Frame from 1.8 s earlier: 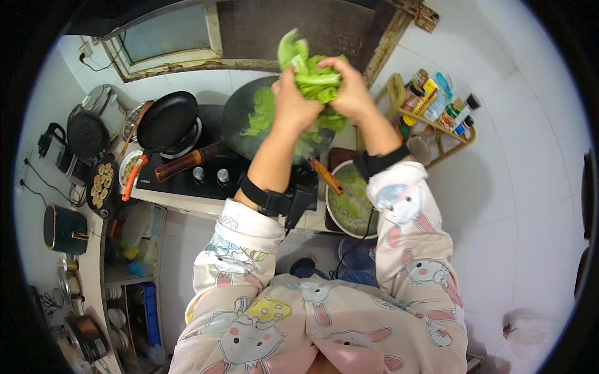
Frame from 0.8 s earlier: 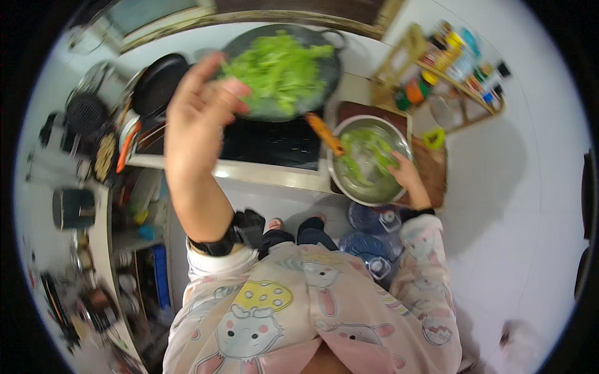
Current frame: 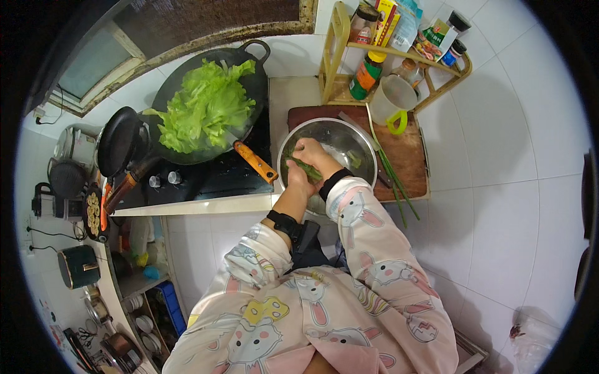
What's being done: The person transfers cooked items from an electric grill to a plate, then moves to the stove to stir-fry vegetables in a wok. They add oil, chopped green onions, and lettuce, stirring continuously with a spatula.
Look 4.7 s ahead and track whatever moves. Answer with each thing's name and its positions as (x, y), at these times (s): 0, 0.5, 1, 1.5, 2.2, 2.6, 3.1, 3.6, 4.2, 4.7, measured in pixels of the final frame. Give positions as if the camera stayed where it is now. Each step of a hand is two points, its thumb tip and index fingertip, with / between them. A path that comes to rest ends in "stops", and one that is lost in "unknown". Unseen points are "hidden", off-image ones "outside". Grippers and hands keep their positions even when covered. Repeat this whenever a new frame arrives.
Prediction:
small handful of lettuce leaves: (305, 167) (313, 183) (318, 173) (317, 169) (316, 180) (316, 182) (359, 159) (358, 178) (340, 173) (360, 177)
left hand: (288, 160)/(308, 158) (303, 171)/(311, 172) (303, 165)/(309, 162) (302, 156)/(313, 151) (275, 169)/(281, 166) (281, 170)/(287, 165) (320, 198)/(324, 185) (315, 205)/(317, 201) (298, 200)/(302, 193) (300, 201)/(303, 194)
right hand: (289, 155)/(295, 148) (350, 156)/(344, 141) (301, 153)/(305, 146) (305, 157)/(307, 150) (301, 175)/(299, 155) (305, 173)/(303, 164) (348, 152)/(350, 139) (324, 178)/(326, 176) (336, 174)/(333, 161) (341, 187)/(338, 183)

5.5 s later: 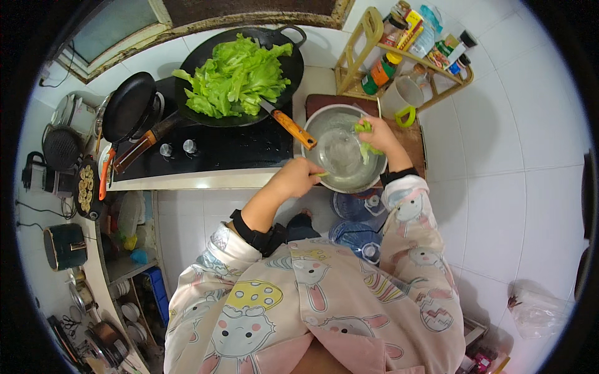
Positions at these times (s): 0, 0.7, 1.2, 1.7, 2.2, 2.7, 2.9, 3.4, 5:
small handful of lettuce leaves: (366, 138) (252, 19) hidden hidden hidden hidden hidden hidden hidden
metal spatula with orange handle: (280, 117) (280, 117) (280, 117) (271, 98) (238, 28) (311, 35) (293, 47) (274, 48) (264, 25)
left hand: (319, 182)/(322, 174) (217, 65)/(217, 46) (211, 70)/(205, 45) (173, 105)/(167, 91) (148, 155)/(135, 137) (147, 158)/(138, 144) (145, 160)/(136, 145) (145, 157)/(135, 144) (149, 154)/(141, 143)
right hand: (358, 138)/(358, 127) (234, 37)/(238, 20) (285, 81)/(284, 74) (290, 105)/(288, 99) (271, 21)/(269, 13) (333, 28)/(345, 33) (310, 44)/(310, 46) (318, 62)/(304, 48) (298, 37)/(292, 27)

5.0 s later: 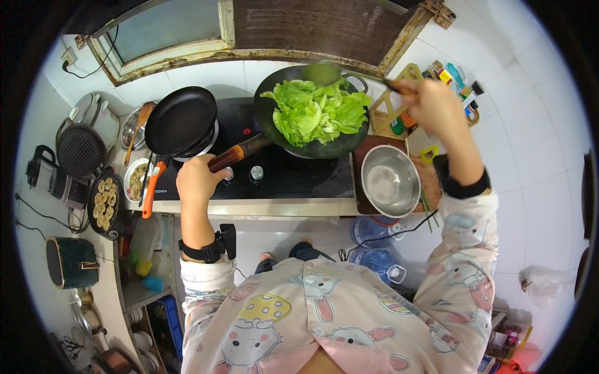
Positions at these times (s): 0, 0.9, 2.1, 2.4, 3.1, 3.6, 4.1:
metal spatula with orange handle: (379, 81) (366, 92) (345, 131) (398, 88) (369, 104) (370, 136) (352, 131)
right hand: (406, 100)/(398, 89) (390, 105)/(383, 93) (379, 149)/(367, 134) (425, 101)/(426, 97) (385, 113)/(382, 109) (405, 167)/(394, 147) (383, 149)/(373, 136)

